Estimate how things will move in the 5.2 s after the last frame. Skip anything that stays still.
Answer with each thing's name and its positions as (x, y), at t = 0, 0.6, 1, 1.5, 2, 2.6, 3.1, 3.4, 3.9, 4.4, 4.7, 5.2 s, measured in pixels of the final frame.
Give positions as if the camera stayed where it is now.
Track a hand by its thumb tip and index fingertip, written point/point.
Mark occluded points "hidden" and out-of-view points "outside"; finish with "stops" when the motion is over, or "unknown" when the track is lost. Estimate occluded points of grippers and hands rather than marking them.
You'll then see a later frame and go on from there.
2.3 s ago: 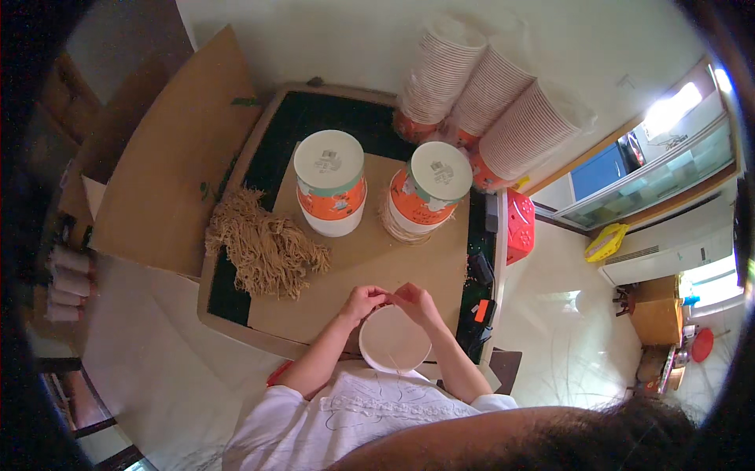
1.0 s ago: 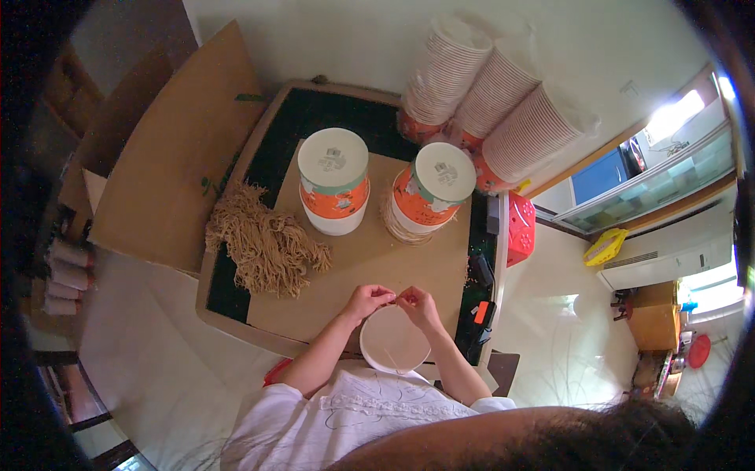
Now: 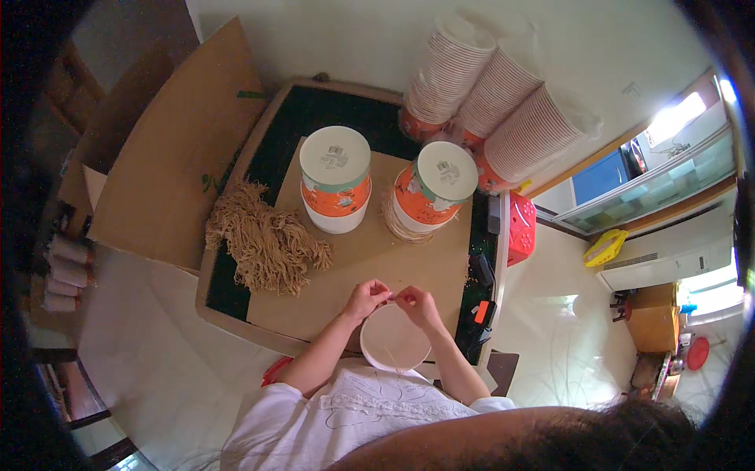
right hand: (396, 300)/(401, 299) (400, 300)/(402, 298) (398, 299)/(400, 297) (398, 298)/(401, 296) (401, 296)/(399, 297) (403, 291)/(401, 291) (401, 294)/(397, 284) (405, 287)/(402, 281) (400, 288)/(399, 282) (403, 287)/(406, 289) (402, 286)/(405, 286) (397, 289)/(399, 288)

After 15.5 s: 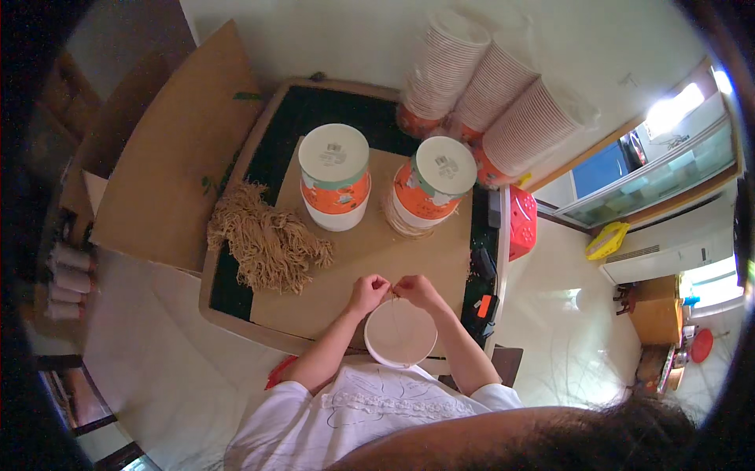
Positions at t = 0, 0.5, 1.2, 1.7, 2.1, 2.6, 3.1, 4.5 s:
left hand: (387, 284)/(386, 285) (386, 284)/(385, 284) (391, 291)/(394, 291) (390, 289)/(390, 289) (396, 288)/(396, 290) (387, 288)/(383, 289) (392, 298)/(397, 294) (390, 282)/(392, 281)

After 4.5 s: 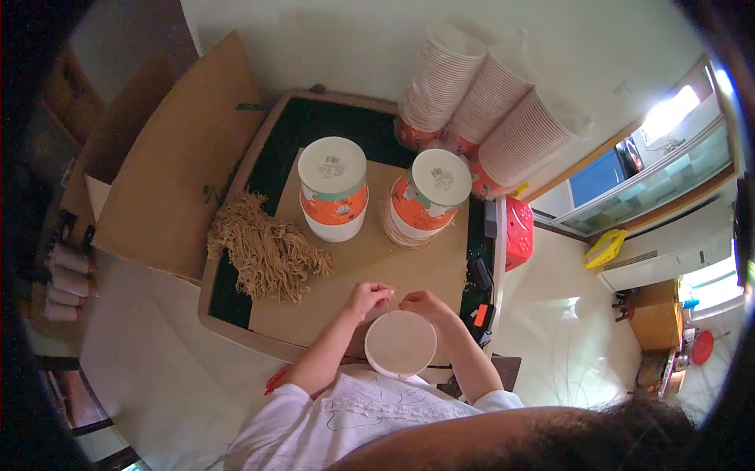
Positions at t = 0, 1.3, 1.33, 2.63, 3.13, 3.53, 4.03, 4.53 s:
orange and white paper bucket: (400, 344) (425, 285) (434, 277) (435, 188) (436, 192) (435, 189) stops
left hand: (389, 292)/(390, 291) (375, 301)/(381, 281) (371, 298)/(376, 278) (385, 266)/(387, 263) (390, 260)/(391, 257) (392, 265)/(393, 261) (400, 263)/(401, 257) (387, 278)/(388, 272)
right hand: (403, 306)/(402, 310) (467, 302)/(470, 281) (479, 295)/(485, 276) (470, 217)/(458, 196) (468, 223)/(457, 199) (473, 226)/(457, 196) (477, 215)/(474, 202) (452, 216)/(450, 218)

